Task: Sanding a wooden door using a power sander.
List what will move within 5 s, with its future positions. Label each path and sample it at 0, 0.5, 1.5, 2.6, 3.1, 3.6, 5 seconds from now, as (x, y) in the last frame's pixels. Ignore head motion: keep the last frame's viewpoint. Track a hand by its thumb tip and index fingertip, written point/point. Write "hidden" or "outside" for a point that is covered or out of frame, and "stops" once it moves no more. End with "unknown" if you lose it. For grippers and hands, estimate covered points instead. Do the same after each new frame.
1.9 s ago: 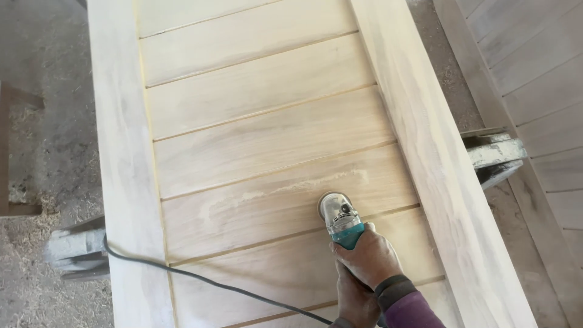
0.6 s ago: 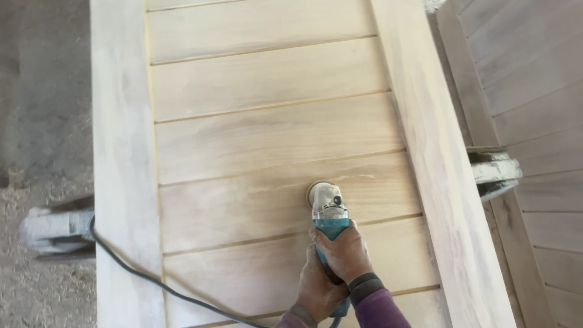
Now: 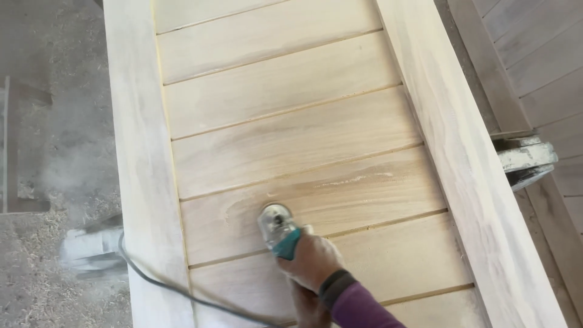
teal and silver corded power sander: (288, 244) (381, 225) (399, 202) (364, 199) (430, 180) (383, 186) (400, 194)
left hand: (336, 278)/(306, 255) (433, 266)/(388, 237) (430, 255)/(397, 225) (413, 236)/(377, 213) (466, 227)/(429, 202) (418, 234)/(384, 213) (434, 243)/(402, 213)
right hand: (279, 258)/(299, 245) (364, 236)/(388, 228) (378, 202)/(398, 201) (348, 209)/(371, 201) (408, 183)/(427, 188) (364, 190)/(383, 189) (380, 195)/(399, 193)

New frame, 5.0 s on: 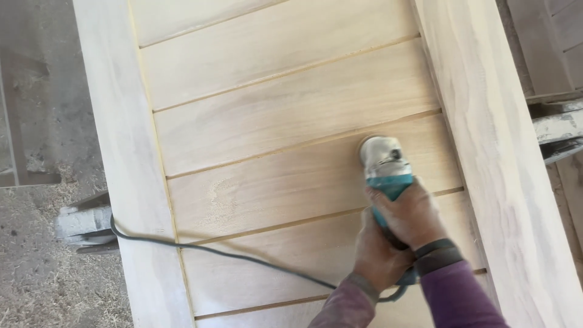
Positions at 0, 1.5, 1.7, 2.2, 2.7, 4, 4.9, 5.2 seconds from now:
teal and silver corded power sander: (391, 188) (448, 220) (397, 218) (300, 237) (229, 247) (179, 237) (262, 227) (243, 218)
left hand: (425, 246)/(392, 209) (462, 296)/(426, 249) (415, 290)/(384, 249) (317, 304)/(298, 267) (248, 300)/(233, 272) (193, 287)/(184, 261) (271, 282)/(259, 245) (246, 277)/(239, 238)
right hand: (368, 188)/(392, 184) (420, 217)/(443, 221) (375, 218)/(394, 216) (280, 238)/(306, 228) (212, 255)/(250, 241) (167, 245)/(205, 229) (248, 231)/(279, 218) (232, 222)/(260, 212)

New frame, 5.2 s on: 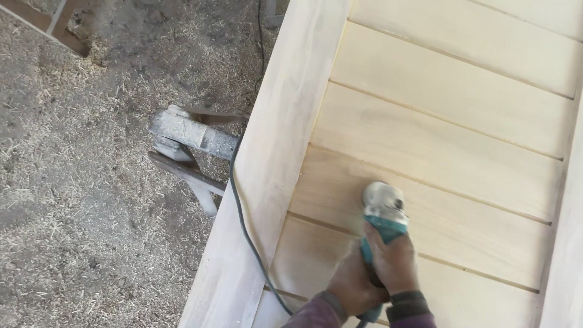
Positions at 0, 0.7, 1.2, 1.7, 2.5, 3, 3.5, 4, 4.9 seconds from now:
teal and silver corded power sander: (385, 230) (346, 205) (403, 232) (413, 246) (360, 226) (407, 248) (399, 235) (353, 204) (368, 244)
left hand: (396, 291)/(376, 246) (375, 261)/(349, 228) (429, 295)/(395, 254) (417, 311)/(393, 264) (392, 278)/(363, 241) (436, 309)/(407, 267) (397, 298)/(382, 258) (371, 259)/(350, 223) (365, 308)/(351, 264)
right hand: (365, 226)/(381, 228) (326, 205)/(353, 207) (383, 228)/(401, 232) (391, 239)/(405, 243) (340, 226)/(367, 225) (385, 244)/(404, 244) (379, 230)/(392, 237) (332, 202)/(352, 200) (352, 238)/(367, 238)

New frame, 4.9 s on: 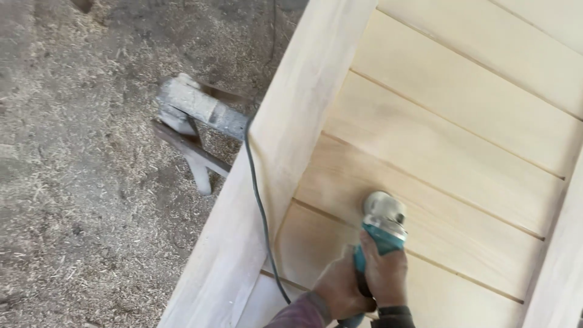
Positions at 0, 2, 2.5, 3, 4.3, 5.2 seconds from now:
teal and silver corded power sander: (383, 241) outside outside outside outside outside
right hand: (367, 233)/(378, 235) outside outside outside outside outside

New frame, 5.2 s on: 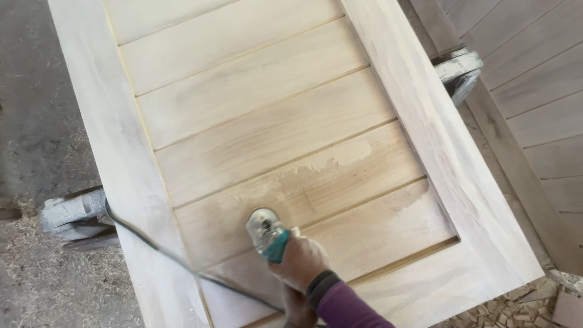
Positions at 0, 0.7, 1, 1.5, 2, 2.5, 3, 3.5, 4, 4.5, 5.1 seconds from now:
teal and silver corded power sander: (276, 248) (364, 217) (397, 200) (396, 187) (323, 207) (277, 219) (370, 191) (409, 166) (370, 173) (281, 204) (366, 165)
left hand: (323, 279)/(299, 260) (390, 243)/(378, 228) (427, 234)/(399, 207) (426, 232)/(396, 196) (357, 245)/(329, 214) (324, 245)/(303, 231) (409, 219)/(381, 202) (435, 203)/(405, 181) (398, 212)/(369, 190) (316, 231)/(292, 213) (396, 186)/(371, 175)
right hand: (271, 262)/(290, 242) (353, 225)/(374, 215) (379, 204)/(404, 202) (377, 189)/(401, 189) (308, 212)/(335, 204) (274, 228)/(291, 211) (357, 199)/(380, 192) (390, 169)/(412, 168) (352, 178)/(372, 174) (270, 214)/(290, 199) (350, 174)/(370, 164)

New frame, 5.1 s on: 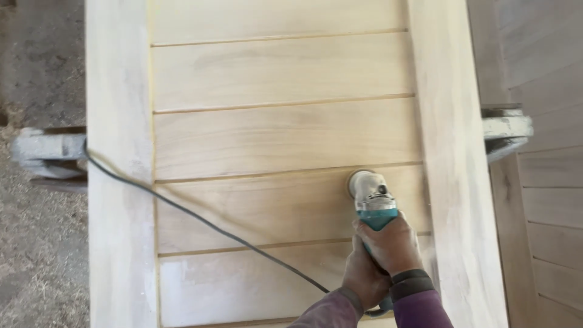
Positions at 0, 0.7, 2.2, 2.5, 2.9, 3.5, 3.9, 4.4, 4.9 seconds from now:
teal and silver corded power sander: (378, 220) (353, 214) (235, 227) (284, 226) (211, 237) (225, 250) (271, 255) (198, 262) (273, 264)
left hand: (403, 261)/(379, 232) (373, 271)/(344, 233) (245, 278)/(235, 242) (280, 281)/(276, 247) (216, 293)/(207, 253) (234, 304)/(225, 267) (261, 321)/(253, 278) (214, 312)/(206, 272) (274, 323)/(262, 279)
right hand: (357, 222)/(381, 217) (332, 214)/(349, 211) (220, 232)/(256, 226) (265, 227)/(288, 225) (197, 240)/(228, 232) (207, 253)/(241, 244) (253, 252)/(276, 253) (178, 267)/(214, 258) (255, 263)/(279, 261)

